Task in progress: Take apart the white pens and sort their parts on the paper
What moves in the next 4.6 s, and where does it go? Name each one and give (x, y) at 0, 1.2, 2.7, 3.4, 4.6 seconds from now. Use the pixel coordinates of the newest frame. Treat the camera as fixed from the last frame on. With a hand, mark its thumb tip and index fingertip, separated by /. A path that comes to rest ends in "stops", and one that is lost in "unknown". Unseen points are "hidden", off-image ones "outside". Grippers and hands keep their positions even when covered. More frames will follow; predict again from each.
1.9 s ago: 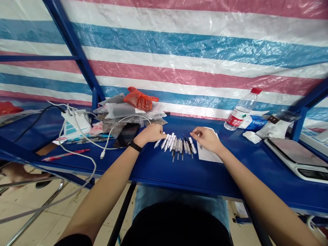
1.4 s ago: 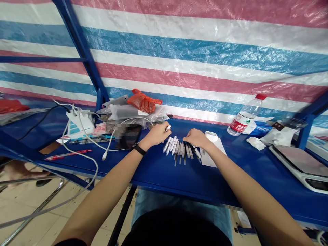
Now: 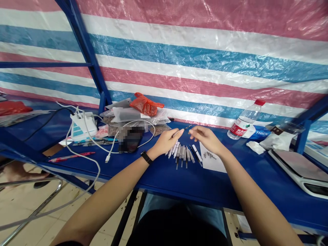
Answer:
left hand: (184, 131)/(174, 138) (188, 134)/(177, 144) stops
right hand: (188, 131)/(189, 135) (202, 126)/(204, 127) (199, 126)/(202, 128) (196, 128)/(199, 129) (187, 143)/(191, 146)

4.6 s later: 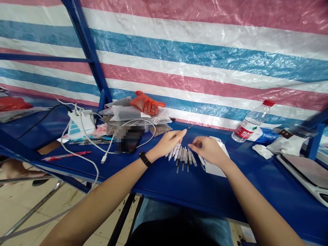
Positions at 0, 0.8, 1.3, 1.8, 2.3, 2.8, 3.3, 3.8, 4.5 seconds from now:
white pen barrel: (177, 135) (179, 137) (181, 138) (181, 138) (181, 138) (181, 139) (182, 140) (185, 140) (188, 143)
black ink refill: (189, 128) (192, 130) (194, 132) (193, 133) (195, 134) (194, 135) (195, 135) hidden hidden
translucent grey pen grip: (194, 159) (197, 154) (208, 127) (203, 129) (213, 128) (207, 129) (205, 131) (197, 135) (197, 143)
left hand: (187, 129)/(179, 143) (189, 132)/(178, 144) (190, 134)/(179, 146) (190, 136)/(179, 146) (190, 136)/(180, 145) (190, 137)/(180, 146) (191, 138)/(180, 146) (189, 141)/(185, 146) (192, 145)/(191, 146)
right hand: (189, 144)/(193, 148) (192, 150)/(198, 154) (207, 126)/(214, 129) (204, 127)/(210, 131) (214, 126)/(218, 130) (210, 128)/(214, 130) (206, 130)/(209, 132) (194, 134)/(196, 136) (195, 130)/(206, 144)

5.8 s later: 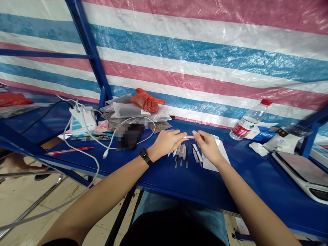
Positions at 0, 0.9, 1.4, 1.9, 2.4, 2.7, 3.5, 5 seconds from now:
white pen barrel: hidden (168, 146) (178, 133) (186, 136) (183, 134) (182, 135) (185, 139) (185, 139)
black ink refill: (187, 157) (185, 155) (204, 133) (197, 133) (193, 130) (193, 130) (196, 135) (195, 135)
left hand: (187, 139)/(185, 137) (169, 142)/(166, 143) (177, 136)/(176, 139) (188, 138)/(188, 138) (184, 135)/(183, 136) (184, 137)/(182, 139) (187, 141)/(185, 142) (187, 141)/(185, 142)
right hand: (192, 130)/(200, 143) (188, 153)/(189, 157) (211, 127)/(216, 128) (195, 131)/(201, 132) (214, 153)/(214, 155) (214, 156)/(215, 158) (208, 129)/(210, 130) (205, 129)/(207, 131)

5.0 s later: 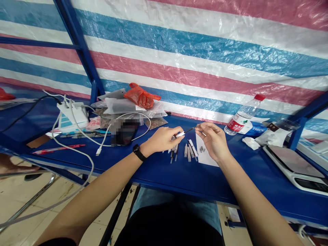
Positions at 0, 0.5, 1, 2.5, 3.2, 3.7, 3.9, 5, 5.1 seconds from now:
translucent grey pen grip: (189, 154) (189, 154) (189, 154) (209, 125) (194, 130) (195, 135) (192, 130) (193, 136) (191, 134)
left hand: (182, 136)/(180, 138) (182, 137)/(180, 138) (182, 136)/(180, 137) (181, 136)/(180, 136) (183, 136)/(184, 137) (185, 138)/(187, 134) (184, 134)/(186, 131) (186, 138)/(184, 137) (185, 136)/(183, 136)
right hand: (200, 124)/(202, 126) (198, 126)/(199, 127) (198, 126)/(199, 128) (212, 124)/(216, 125) (195, 131)/(197, 130) (196, 124)/(202, 145) (197, 125)/(196, 133) (193, 125)/(199, 143) (191, 128)/(195, 139)

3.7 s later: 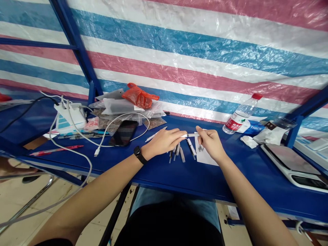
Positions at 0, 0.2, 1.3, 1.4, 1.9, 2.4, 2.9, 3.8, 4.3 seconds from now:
white pen barrel: (184, 136) (181, 131) (183, 136) (182, 134) (182, 132) (155, 135) hidden hidden hidden
translucent grey pen grip: (193, 135) (191, 130) (191, 135) (189, 133) (189, 132) (163, 129) hidden hidden hidden
white pen barrel: hidden hidden hidden hidden hidden (165, 143) (162, 144) (169, 126) (168, 124)
left hand: (184, 138)/(186, 134) (182, 134)/(185, 131) (184, 138)/(183, 137) (183, 136)/(181, 136) (175, 133)/(180, 131) (161, 127)/(161, 129) (168, 137)/(162, 139) (170, 126)/(170, 129) (173, 125)/(177, 119)
right hand: (195, 123)/(201, 145) (195, 125)/(194, 133) (192, 125)/(197, 142) (189, 128)/(194, 138) (189, 124)/(195, 140) (178, 150)/(185, 153) (175, 150)/(183, 152) (180, 143)/(184, 147) (176, 150)/(179, 152)

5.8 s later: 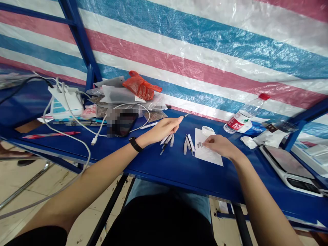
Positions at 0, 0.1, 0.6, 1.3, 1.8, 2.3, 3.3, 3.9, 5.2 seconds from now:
white pen barrel: (176, 121) (175, 121) (176, 123) (177, 124) (179, 130) (178, 130) (177, 132) stops
black ink refill: (186, 115) (186, 115) (188, 116) (189, 118) (193, 125) (192, 127) (192, 128) (191, 131) (189, 132)
left hand: (184, 116)/(173, 132) (184, 116)/(172, 132) (185, 118)/(172, 132) (185, 120)/(173, 134) (189, 127)/(175, 138) (189, 129)/(175, 139) (188, 132)/(173, 138) stops
right hand: (202, 143)/(204, 148) (203, 143)/(204, 147) (202, 147)/(203, 147) (202, 143)/(202, 145) (201, 123)/(202, 121) (194, 127)/(196, 125) (196, 126)/(199, 125) (193, 129)/(195, 129) (189, 131)/(191, 131)

